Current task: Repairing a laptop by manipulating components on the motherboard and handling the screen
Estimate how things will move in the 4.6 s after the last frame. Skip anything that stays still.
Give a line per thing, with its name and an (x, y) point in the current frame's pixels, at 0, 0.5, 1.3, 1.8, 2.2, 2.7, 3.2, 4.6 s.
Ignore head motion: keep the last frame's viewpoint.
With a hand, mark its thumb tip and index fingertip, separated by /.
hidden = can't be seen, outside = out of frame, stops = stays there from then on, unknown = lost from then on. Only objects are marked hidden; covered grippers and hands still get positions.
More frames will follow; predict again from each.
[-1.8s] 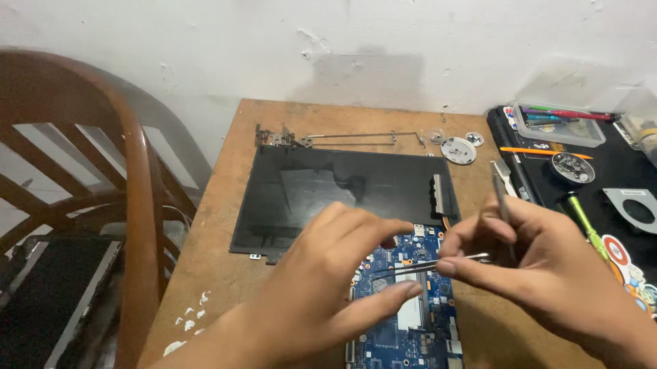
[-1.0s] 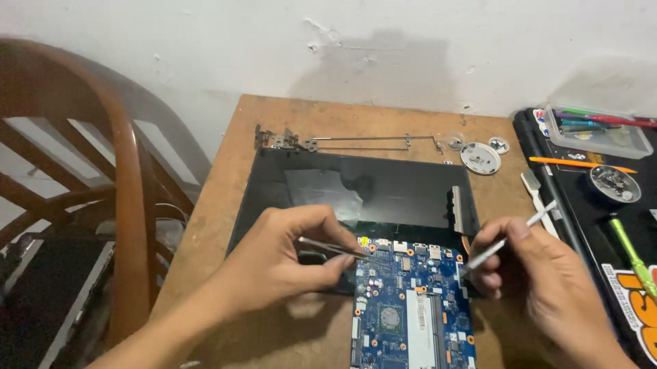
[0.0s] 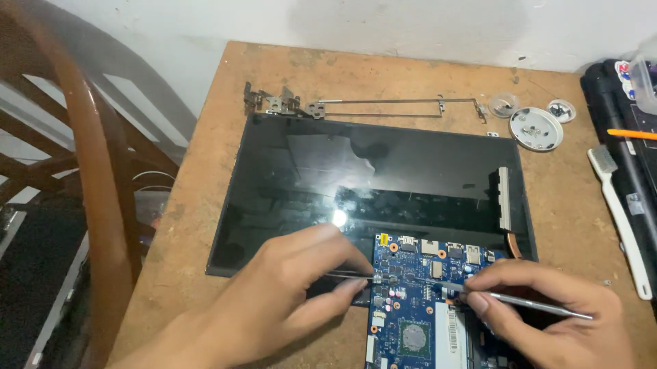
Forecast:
double-ended metal spudger: (510, 299) (500, 299) (494, 299) (490, 297) stops
right hand: (471, 297)/(472, 287) (465, 301)/(461, 286) stops

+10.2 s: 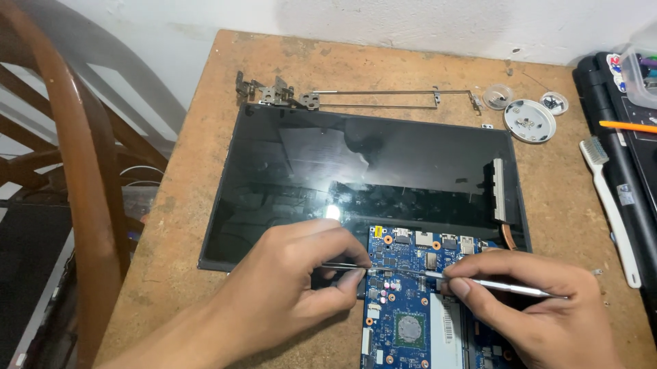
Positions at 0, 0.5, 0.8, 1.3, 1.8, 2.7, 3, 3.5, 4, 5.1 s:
metal tweezers: (341, 265) (340, 266) (340, 266) (341, 266) (342, 265) (283, 217) (308, 234) (327, 247) (331, 254) (329, 247)
double-ended metal spudger: (488, 284) (489, 284) (490, 284) (489, 285) (489, 286) (531, 281) (523, 278) (503, 273) (484, 278) (471, 277)
left hand: (360, 274)/(361, 269) (360, 274)/(361, 269) (358, 275)/(362, 268) (359, 273)/(362, 268) (359, 273)/(363, 268) (309, 228)/(304, 218) (334, 245)/(331, 232) (340, 259)/(339, 249) (349, 265)/(348, 255) (339, 259)/(344, 249)
right hand: (456, 284)/(450, 275) (457, 284)/(450, 275) (458, 283)/(449, 276) (458, 285)/(449, 275) (458, 286)/(450, 275) (499, 275)/(498, 265) (491, 272)/(491, 260) (471, 268)/(469, 260) (453, 278)/(449, 269) (446, 276)/(440, 266)

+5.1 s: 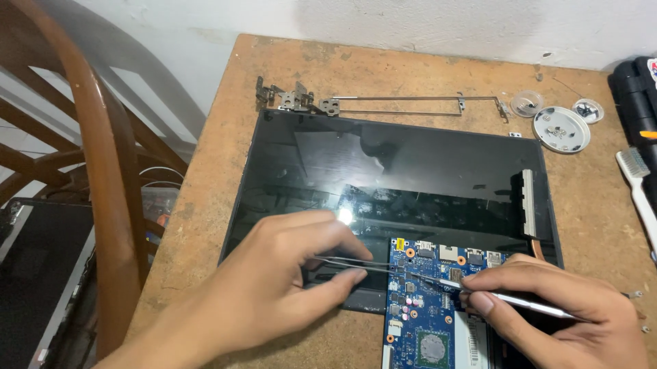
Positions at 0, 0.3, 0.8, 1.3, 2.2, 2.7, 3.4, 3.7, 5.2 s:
metal tweezers: (351, 262) (336, 255) (340, 257) (344, 259) (343, 256) (344, 256) (344, 255) (344, 256) (347, 251)
double-ended metal spudger: (500, 297) (503, 301) (497, 287) (487, 293) (487, 294) (486, 294) (490, 289) (488, 288) (492, 284)
left hand: (363, 276)/(367, 264) (348, 265)/(351, 259) (352, 266)/(353, 259) (357, 267)/(357, 262) (354, 264)/(356, 260) (354, 263)/(356, 259) (354, 263)/(356, 259) (354, 263)/(356, 260) (356, 258)/(359, 252)
right hand: (472, 295)/(466, 283) (480, 292)/(472, 285) (469, 283)/(462, 278) (458, 286)/(452, 280) (460, 288)/(454, 285) (460, 287)/(454, 284) (467, 289)/(460, 280) (463, 282)/(457, 279) (469, 279)/(460, 275)

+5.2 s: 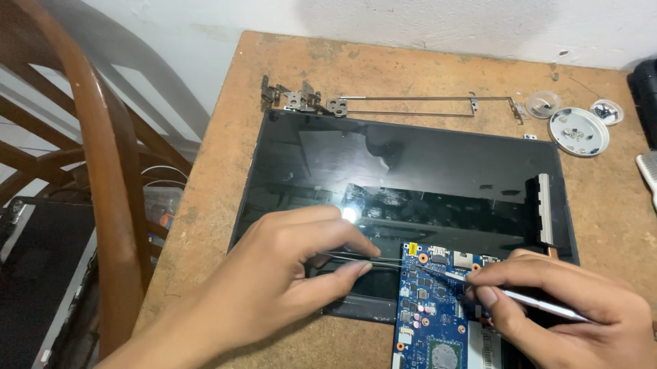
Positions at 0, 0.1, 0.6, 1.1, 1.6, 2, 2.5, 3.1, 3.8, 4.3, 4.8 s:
double-ended metal spudger: (508, 294) (508, 298) (507, 299) (507, 295) (508, 297) (509, 297) (550, 285) (513, 236) (491, 237) stops
right hand: (484, 289)/(474, 284) (484, 294)/(472, 287) (484, 297)/(472, 286) (484, 293)/(472, 286) (483, 293)/(475, 286) (483, 291)/(474, 284) (521, 277)/(511, 257) (492, 242)/(472, 245) (474, 236)/(454, 249) (473, 234)/(456, 254) (474, 230)/(455, 252)

